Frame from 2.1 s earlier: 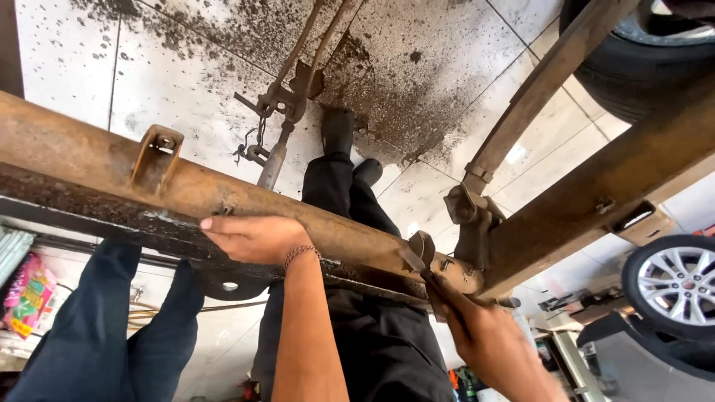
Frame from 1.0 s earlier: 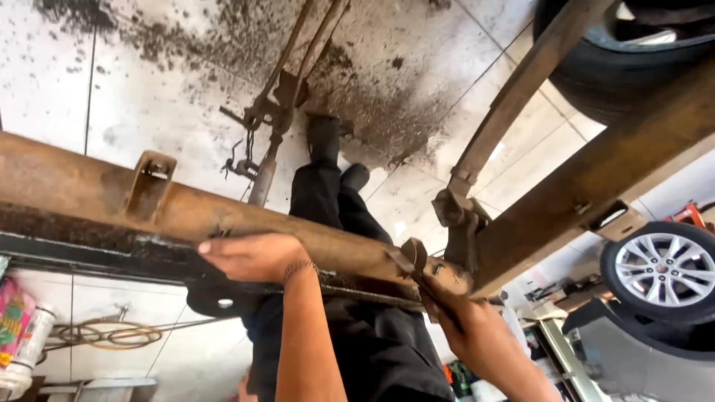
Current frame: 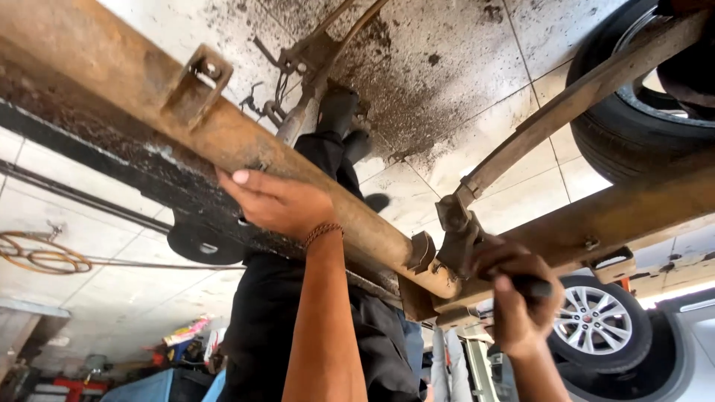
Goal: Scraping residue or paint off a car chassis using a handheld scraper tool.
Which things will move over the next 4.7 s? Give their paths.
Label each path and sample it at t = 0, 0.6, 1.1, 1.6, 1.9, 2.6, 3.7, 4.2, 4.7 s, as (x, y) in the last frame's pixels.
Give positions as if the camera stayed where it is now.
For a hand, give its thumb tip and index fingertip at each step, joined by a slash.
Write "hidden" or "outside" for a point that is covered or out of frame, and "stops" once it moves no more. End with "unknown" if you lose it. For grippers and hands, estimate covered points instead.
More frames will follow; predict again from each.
metal scraper with dark red handle: (503, 271) (431, 265) (439, 273) (443, 267) (432, 266) (413, 259) (419, 265) (456, 271) (434, 273)
left hand: (235, 174)/(220, 162) (236, 163)/(215, 147) (245, 163)/(223, 150) (236, 165)/(215, 150) (236, 164)/(217, 148) (231, 160)/(209, 149) stops
right hand: (494, 276)/(493, 273) (448, 279)/(425, 271) (441, 253)/(421, 242) (469, 288)/(438, 271) (455, 261)/(427, 249) (432, 277)/(415, 257) (442, 281)/(420, 267) (496, 286)/(461, 268) (471, 294)/(443, 281)

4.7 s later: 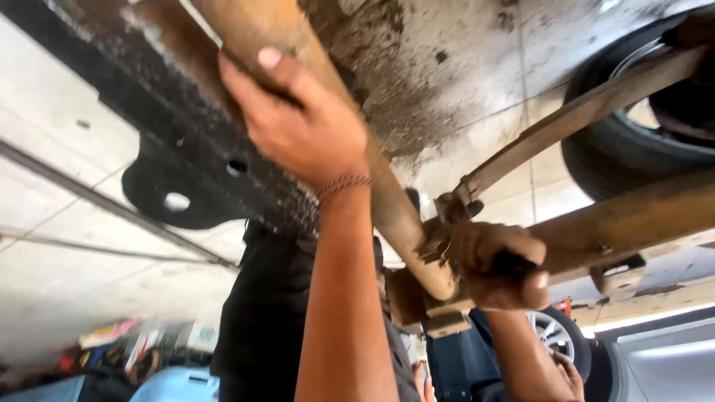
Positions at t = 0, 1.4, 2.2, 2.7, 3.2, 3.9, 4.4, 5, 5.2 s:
metal scraper with dark red handle: (486, 257) (495, 250) (445, 294) (445, 271) (457, 288) (460, 302) (511, 306) (505, 305) (488, 290)
left hand: (265, 56)/(224, 48) (265, 56)/(225, 47) (261, 61)/(217, 50) (263, 58)/(221, 46) (252, 60)/(209, 50) (255, 61)/(212, 49) (260, 66)/(217, 50) (262, 54)/(210, 48) (264, 61)/(219, 47)
right hand: (550, 282)/(489, 271) (577, 277)/(499, 273) (464, 356)/(445, 321) (446, 296)/(448, 292) (491, 340)/(464, 313) (479, 367)/(456, 323) (545, 360)/(501, 312) (567, 365)/(507, 323) (552, 341)/(495, 305)

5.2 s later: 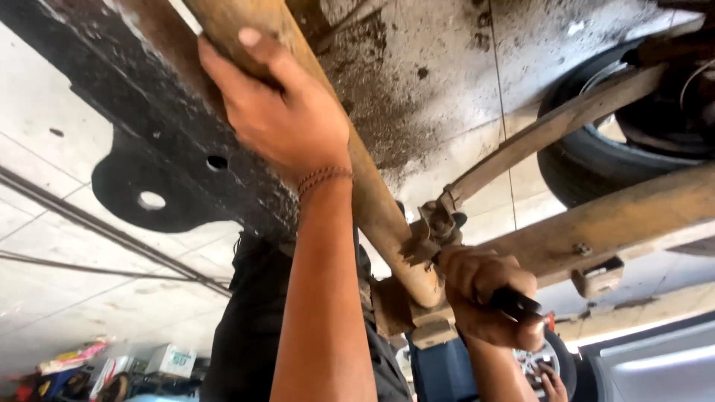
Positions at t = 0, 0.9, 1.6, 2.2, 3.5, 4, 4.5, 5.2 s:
metal scraper with dark red handle: (478, 281) (479, 267) (489, 261) (496, 211) (493, 269) (542, 274) (489, 328) (487, 355)
left hand: (254, 34)/(208, 27) (255, 33)/(211, 29) (261, 33)/(215, 24) (260, 33)/(215, 27) (258, 32)/(215, 23) (274, 46)/(236, 33) (274, 54)/(221, 34) outside/(133, 14)
right hand: (544, 328)/(485, 298) (552, 299)/(497, 290) (552, 287)/(499, 281) (579, 186)/(523, 221) (592, 314)/(514, 287) (602, 319)/(572, 288) (503, 365)/(495, 336) (499, 372)/(476, 335)

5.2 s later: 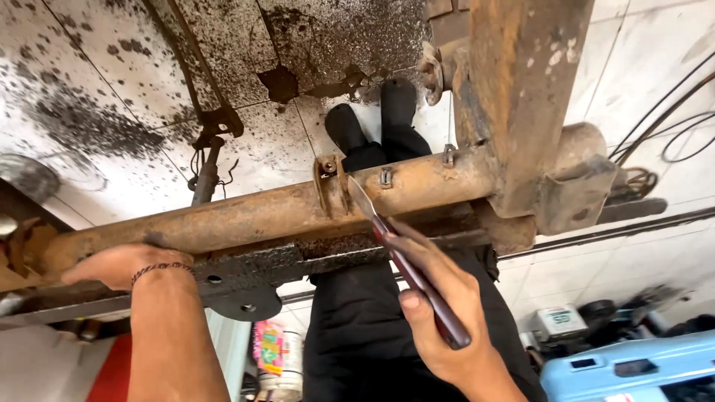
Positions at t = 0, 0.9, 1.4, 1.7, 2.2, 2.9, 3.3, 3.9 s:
metal scraper with dark red handle: (407, 264) (383, 245) (396, 237) (411, 228) (429, 278) (429, 258) (425, 258) (416, 256)
left hand: (62, 284)/(129, 272) (54, 276)/(125, 265) (55, 264)/(108, 251) (42, 267)/(94, 248) (197, 196)/(187, 236) unknown
right hand: (401, 290)/(393, 242) (369, 259)/(368, 221) (387, 236)/(381, 200) (397, 236)/(392, 202) (414, 293)/(411, 255) (415, 269)/(419, 237) (412, 272)/(416, 243) (403, 277)/(406, 249)

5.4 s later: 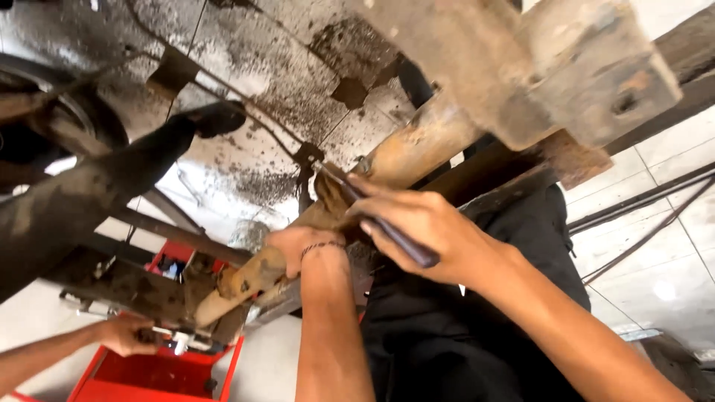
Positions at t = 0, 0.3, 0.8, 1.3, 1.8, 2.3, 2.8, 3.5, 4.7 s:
metal scraper with dark red handle: (377, 217) (384, 224) (370, 279) (403, 212) (404, 223) (374, 229) (368, 209) (332, 188) (372, 234)
right hand: (370, 236)/(352, 218) (379, 246)/(363, 225) (357, 280)/(341, 267) (396, 242)/(392, 231) (423, 251)/(428, 220) (399, 245)/(402, 203) (400, 230)/(392, 190) (359, 216)/(350, 179) (396, 262)/(382, 214)

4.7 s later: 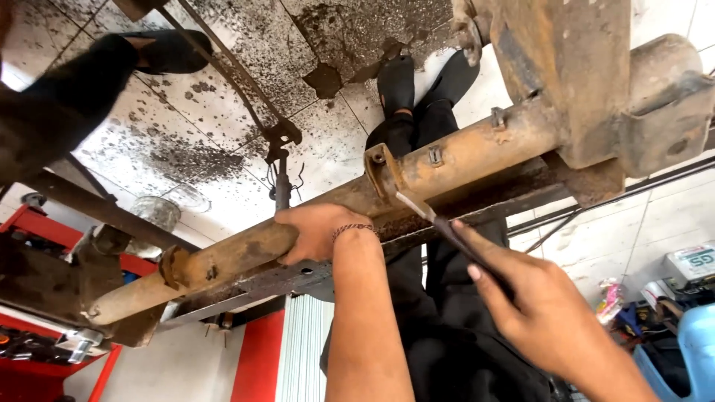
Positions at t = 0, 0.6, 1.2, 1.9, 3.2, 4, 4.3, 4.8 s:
metal scraper with dark red handle: (452, 236) (515, 238) (497, 218) (488, 214) (687, 220) (673, 141) (653, 154) (662, 163)
left hand: (275, 214)/(285, 253) (280, 230)/(291, 270) (270, 227)/(281, 269) (269, 215)/(275, 261) (273, 220)/(282, 259) (282, 216)/(287, 256) (276, 219)/(285, 259) (283, 235)/(300, 247)
right hand: (481, 267)/(467, 217) (537, 283)/(514, 240) (523, 248)/(494, 207) (522, 252)/(490, 209) (648, 276)/(655, 248) outside outside outside

